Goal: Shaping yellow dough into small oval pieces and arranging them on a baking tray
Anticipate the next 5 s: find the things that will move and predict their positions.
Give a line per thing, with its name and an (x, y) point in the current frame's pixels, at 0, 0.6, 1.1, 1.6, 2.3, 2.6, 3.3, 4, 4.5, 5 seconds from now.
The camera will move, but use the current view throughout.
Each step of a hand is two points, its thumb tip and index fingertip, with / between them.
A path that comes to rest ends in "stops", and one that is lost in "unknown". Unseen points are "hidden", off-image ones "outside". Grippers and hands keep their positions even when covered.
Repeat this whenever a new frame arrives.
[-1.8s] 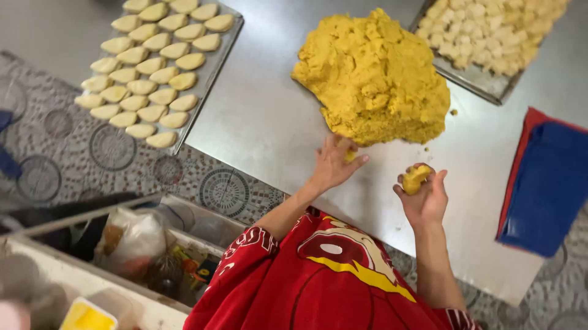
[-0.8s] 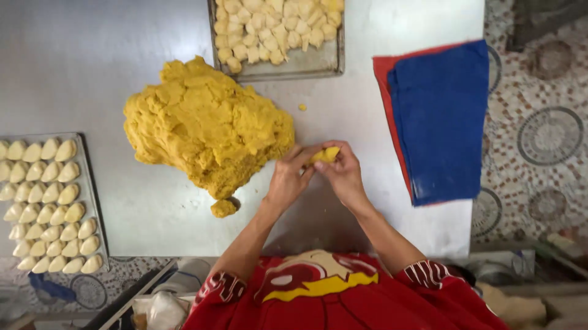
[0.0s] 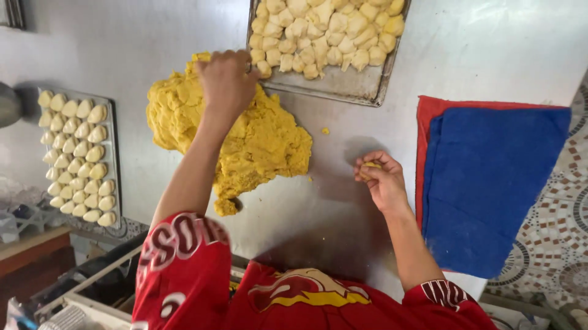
pale dough piece: hidden (245, 163) (255, 238) (189, 242) (216, 231) (236, 232) (223, 296) (220, 291) outside outside
small yellow dough lump: (371, 167) (325, 141) (268, 247) (262, 234) (252, 213) (260, 264) (223, 300) (217, 295) outside hidden
left hand: (250, 70)/(247, 73) (249, 176)/(250, 152) (258, 232)/(261, 231) (185, 243)/(189, 237) (215, 234)/(217, 225) (235, 233)/(238, 227) (222, 308)/(220, 288) (214, 287)/(212, 283) outside outside
right hand: (362, 170)/(367, 162) (320, 140)/(318, 127) (256, 247)/(258, 242) (239, 146)/(239, 136) (256, 194)/(250, 204) (255, 239)/(251, 247) (221, 303)/(228, 287) (217, 298)/(225, 282) outside outside/(228, 324)

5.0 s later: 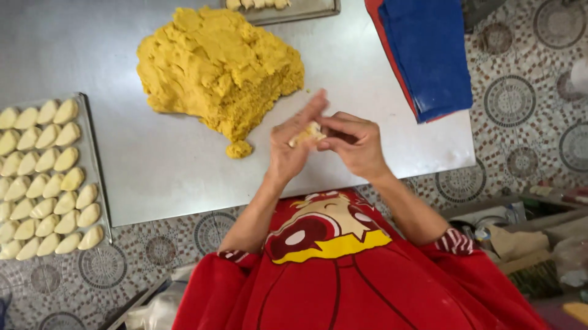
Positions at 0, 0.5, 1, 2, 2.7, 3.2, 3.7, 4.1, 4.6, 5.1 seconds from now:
pale dough piece: (308, 135) (319, 149) (310, 154) (315, 156) (319, 156) (322, 157) (320, 157) (270, 140) stops
small yellow dough lump: (239, 148) (239, 148) (239, 148) (239, 148) (239, 148) (239, 148) (239, 148) (239, 148) (250, 143) (245, 150)
left hand: (324, 140)/(327, 107) (325, 165)/(314, 126) (301, 171)/(292, 146) (314, 193)/(323, 182) (369, 218)/(391, 201) (299, 169)/(298, 154) (258, 188)/(255, 175) (212, 168)/(211, 155) (244, 152)/(237, 133) (236, 155)/(226, 143)
right hand: (312, 143)/(313, 122) (343, 154)/(342, 141) (293, 143)/(300, 119) (308, 152)/(314, 140) (288, 100)/(280, 82) (318, 152)/(314, 128) (325, 164)/(329, 151) (279, 143)/(284, 122) (239, 154)/(240, 132) (241, 151)/(241, 139)

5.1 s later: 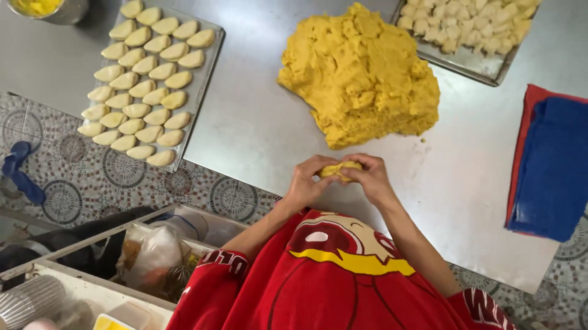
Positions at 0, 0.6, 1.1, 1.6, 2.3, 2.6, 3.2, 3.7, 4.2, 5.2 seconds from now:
pale dough piece: hidden hidden hidden (408, 105) (341, 149) (347, 169) (395, 180) (426, 196) (414, 203) (400, 211)
small yellow dough lump: (338, 170) (307, 147) stops
small yellow dough lump: hidden (433, 148) hidden hidden (346, 161) (343, 187) (387, 186) (427, 207) hidden hidden
left hand: (341, 178)/(339, 163) (313, 156)/(305, 155) (267, 208)/(266, 207) (331, 125)/(328, 103) (341, 150)/(342, 153) (354, 175)/(350, 167) (379, 175)/(387, 168) (428, 186)/(438, 172) (455, 244)/(480, 219) (381, 242)/(392, 233)
right hand: (338, 172)/(343, 161) (437, 129)/(439, 131) (431, 48)/(436, 43) (409, 112)/(417, 100) (337, 170)/(352, 151) (347, 179)/(351, 168) (388, 182)/(396, 170) (417, 219)/(443, 200) (440, 237)/(449, 233) (403, 217)/(402, 210)

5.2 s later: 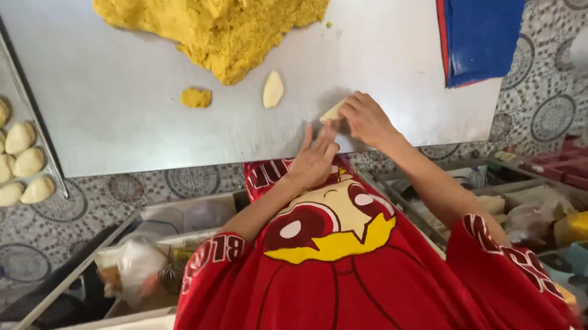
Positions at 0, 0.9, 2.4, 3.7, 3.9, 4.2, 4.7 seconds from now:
pale dough piece: (273, 89) (273, 89) hidden (281, 79) (278, 74) (311, 68) outside
pale dough piece: (334, 111) (329, 101) hidden (315, 99) (306, 102) (352, 72) outside
stained metal baking tray: hidden hidden outside (427, 56) stops
left hand: (327, 153)/(335, 139) outside outside (274, 92)/(270, 79) (286, 83)/(272, 71) (322, 71)/(314, 55) outside
right hand: (341, 114)/(338, 107) (334, 98)/(343, 66) outside (384, 99)/(408, 88) (313, 111)/(316, 91) (348, 82)/(360, 59) outside

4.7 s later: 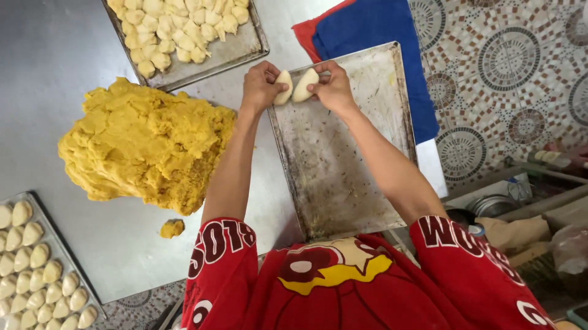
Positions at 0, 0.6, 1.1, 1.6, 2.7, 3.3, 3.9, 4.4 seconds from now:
pale dough piece: hidden hidden hidden hidden hidden (134, 219) (176, 223) (205, 248)
small yellow dough lump: (172, 228) (172, 228) (172, 228) (194, 234) (275, 173) (238, 191) (200, 209) (221, 234)
left hand: (288, 87)/(279, 77) (295, 111)/(292, 78) (249, 171)/(239, 155) (190, 249)/(168, 237) (161, 66)/(162, 67) (134, 230)/(134, 214) (164, 220)/(176, 220) (205, 260)/(199, 243)
right hand: (307, 85)/(314, 72) (293, 112)/(297, 84) (310, 113)/(306, 95) (177, 260)/(171, 228) (255, 154)/(263, 161) (161, 146)/(165, 131) (185, 235)/(181, 213) (207, 261)/(207, 237)

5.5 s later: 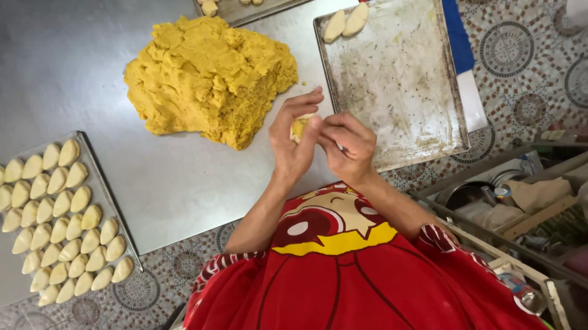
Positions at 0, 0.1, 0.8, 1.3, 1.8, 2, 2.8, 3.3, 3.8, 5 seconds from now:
pale dough piece: (302, 127) (317, 123) (316, 140) (316, 146) (317, 147) (317, 148) (377, 14) stops
left hand: (319, 117)/(320, 109) (309, 114)/(325, 103) (297, 176)/(253, 143) (330, 185)/(307, 156) (332, 213)/(320, 184) (283, 206)/(278, 183) (267, 109)/(264, 100) (197, 84)/(195, 70) (246, 142)/(235, 127) (238, 154)/(239, 160)
right hand: (312, 131)/(313, 130) (318, 135)/(326, 108) (268, 146)/(270, 115) (304, 139)/(295, 127) (285, 156)/(281, 123) (308, 154)/(307, 123) (382, 16)/outside (245, 105)/(236, 75) (241, 147)/(238, 136) (241, 167)/(248, 159)

